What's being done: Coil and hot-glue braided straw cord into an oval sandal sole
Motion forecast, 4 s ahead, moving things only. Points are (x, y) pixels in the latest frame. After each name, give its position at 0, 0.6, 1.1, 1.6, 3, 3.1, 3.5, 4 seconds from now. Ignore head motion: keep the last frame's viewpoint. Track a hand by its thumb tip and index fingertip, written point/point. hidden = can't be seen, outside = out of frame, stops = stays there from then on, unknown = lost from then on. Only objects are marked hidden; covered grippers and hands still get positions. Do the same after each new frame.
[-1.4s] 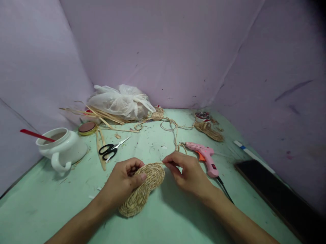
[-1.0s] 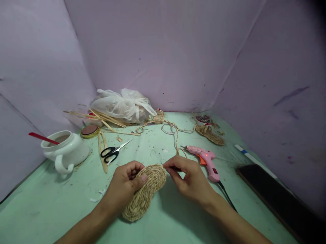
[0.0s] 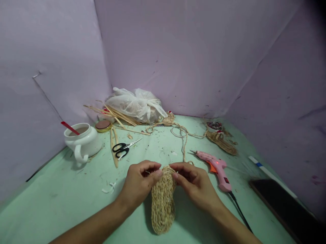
oval woven straw sole: (163, 200) (160, 195) (155, 204) (143, 161) (152, 175) (153, 175) stops
pink hot glue gun: (216, 167) (216, 167) (216, 167) (214, 165) (212, 164) (211, 163) (209, 165) (207, 164)
loose braided straw cord: (184, 146) (183, 146) (183, 145) (173, 142) stops
left hand: (163, 172)/(162, 171) (156, 160)/(157, 156) (167, 178)/(168, 179) (141, 147)/(140, 143) (159, 168)/(159, 166) (159, 170)/(160, 168) (160, 169)/(162, 167) (162, 170)/(162, 168)
right hand: (172, 173)/(168, 169) (170, 172)/(170, 169) (167, 180)/(165, 167) (212, 172)/(228, 183) (210, 179)/(208, 190) (213, 179)/(206, 190) (211, 179)/(205, 192) (209, 180)/(204, 190)

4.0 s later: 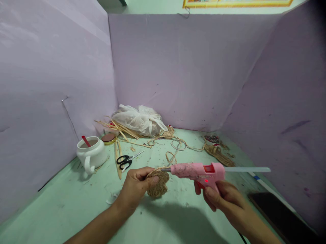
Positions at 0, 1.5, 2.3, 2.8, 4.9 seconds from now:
oval woven straw sole: (157, 184) (158, 180) (158, 180) (157, 179) (160, 197)
left hand: (163, 178)/(163, 177) (158, 173)/(157, 167) (157, 172)/(155, 168) (156, 172)/(154, 168) (164, 184)/(164, 186)
right hand: (203, 187)/(201, 200) (203, 183)/(208, 193) (204, 183)/(195, 183) (198, 185)/(197, 189) unknown

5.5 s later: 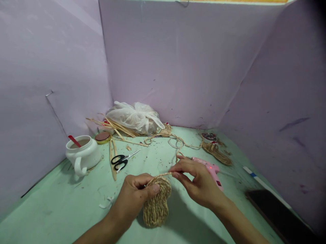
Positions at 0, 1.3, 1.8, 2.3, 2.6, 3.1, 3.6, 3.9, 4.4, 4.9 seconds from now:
oval woven straw sole: (156, 202) (154, 199) (153, 196) (153, 196) (153, 196) (159, 198) (165, 209) (166, 212) (165, 210) (163, 209)
loose braided straw cord: (178, 155) (181, 155) (179, 157) (178, 158) (178, 159) (175, 162) stops
left hand: (162, 186)/(163, 194) (158, 178)/(158, 178) (157, 175)/(154, 173) (153, 173)/(151, 172) (152, 174)/(150, 172) (157, 183)/(151, 186) (161, 227)/(164, 199) (159, 226)/(164, 194) (160, 225)/(163, 194) (150, 186)/(154, 180)
right hand: (172, 173)/(170, 177) (172, 181)/(163, 181) (169, 186)/(160, 184) (166, 186)/(159, 190) (167, 192)/(159, 194) (164, 194)/(158, 189) (167, 215)/(163, 178) (177, 203)/(165, 194) (160, 233)/(164, 203) (165, 227)/(163, 202)

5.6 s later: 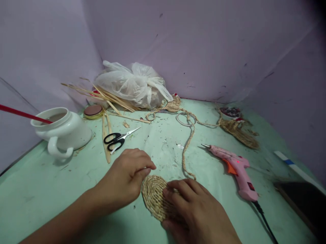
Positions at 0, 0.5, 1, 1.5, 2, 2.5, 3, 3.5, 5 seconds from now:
oval woven straw sole: (162, 199) (163, 201) (165, 203) (173, 204) (170, 207) (165, 205) (165, 204) (166, 200) (160, 200)
left hand: (150, 173)/(158, 179) (154, 187)/(163, 190) (152, 187)/(166, 189) (156, 189)/(167, 183) (149, 187)/(159, 182) (141, 198)/(143, 176) (148, 188)/(147, 190) (153, 189)/(144, 187) (149, 199)/(148, 190)
right hand: (167, 221)/(161, 200) (169, 218)/(162, 196) (176, 218)/(164, 193) (181, 218)/(180, 184) (190, 218)/(191, 204) (174, 233)/(172, 201) (170, 225)/(169, 209) (171, 223)/(170, 213) unknown

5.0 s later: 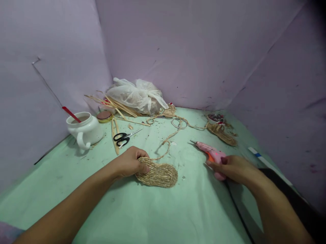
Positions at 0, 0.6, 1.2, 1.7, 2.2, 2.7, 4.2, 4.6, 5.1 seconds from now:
oval woven straw sole: (157, 174) (150, 164) (150, 167) (152, 164) (154, 154) (159, 159) (161, 161) (162, 162) (163, 163)
pink hot glue gun: hidden (205, 155) (213, 156) (212, 154) stops
left hand: (150, 172)/(149, 168) (145, 162)/(145, 159) (149, 161)/(146, 158) (150, 157)/(146, 156) (153, 150)/(147, 150) (155, 153)/(150, 153) (158, 155)/(152, 156) (157, 157)/(152, 157) (159, 158)/(153, 158)

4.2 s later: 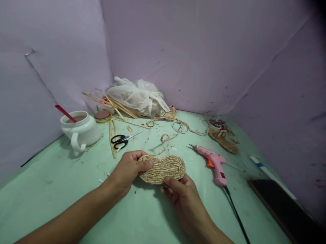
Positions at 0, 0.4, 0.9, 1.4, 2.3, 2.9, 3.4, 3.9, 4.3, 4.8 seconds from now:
left hand: (159, 163)/(151, 163) (158, 164)/(152, 164) (159, 166)/(153, 165) (160, 166)/(154, 165) (151, 149)/(154, 159) (156, 157)/(153, 164) (159, 163)/(154, 163) (162, 166)/(156, 166) stops
right hand: (164, 176)/(166, 164) (165, 176)/(167, 165) (166, 175)/(169, 168) (166, 176)/(169, 170) (167, 174)/(170, 160) (167, 175)/(169, 162) (168, 174)/(169, 164) (172, 172)/(170, 161) (173, 174)/(172, 164) (172, 175)/(171, 169)

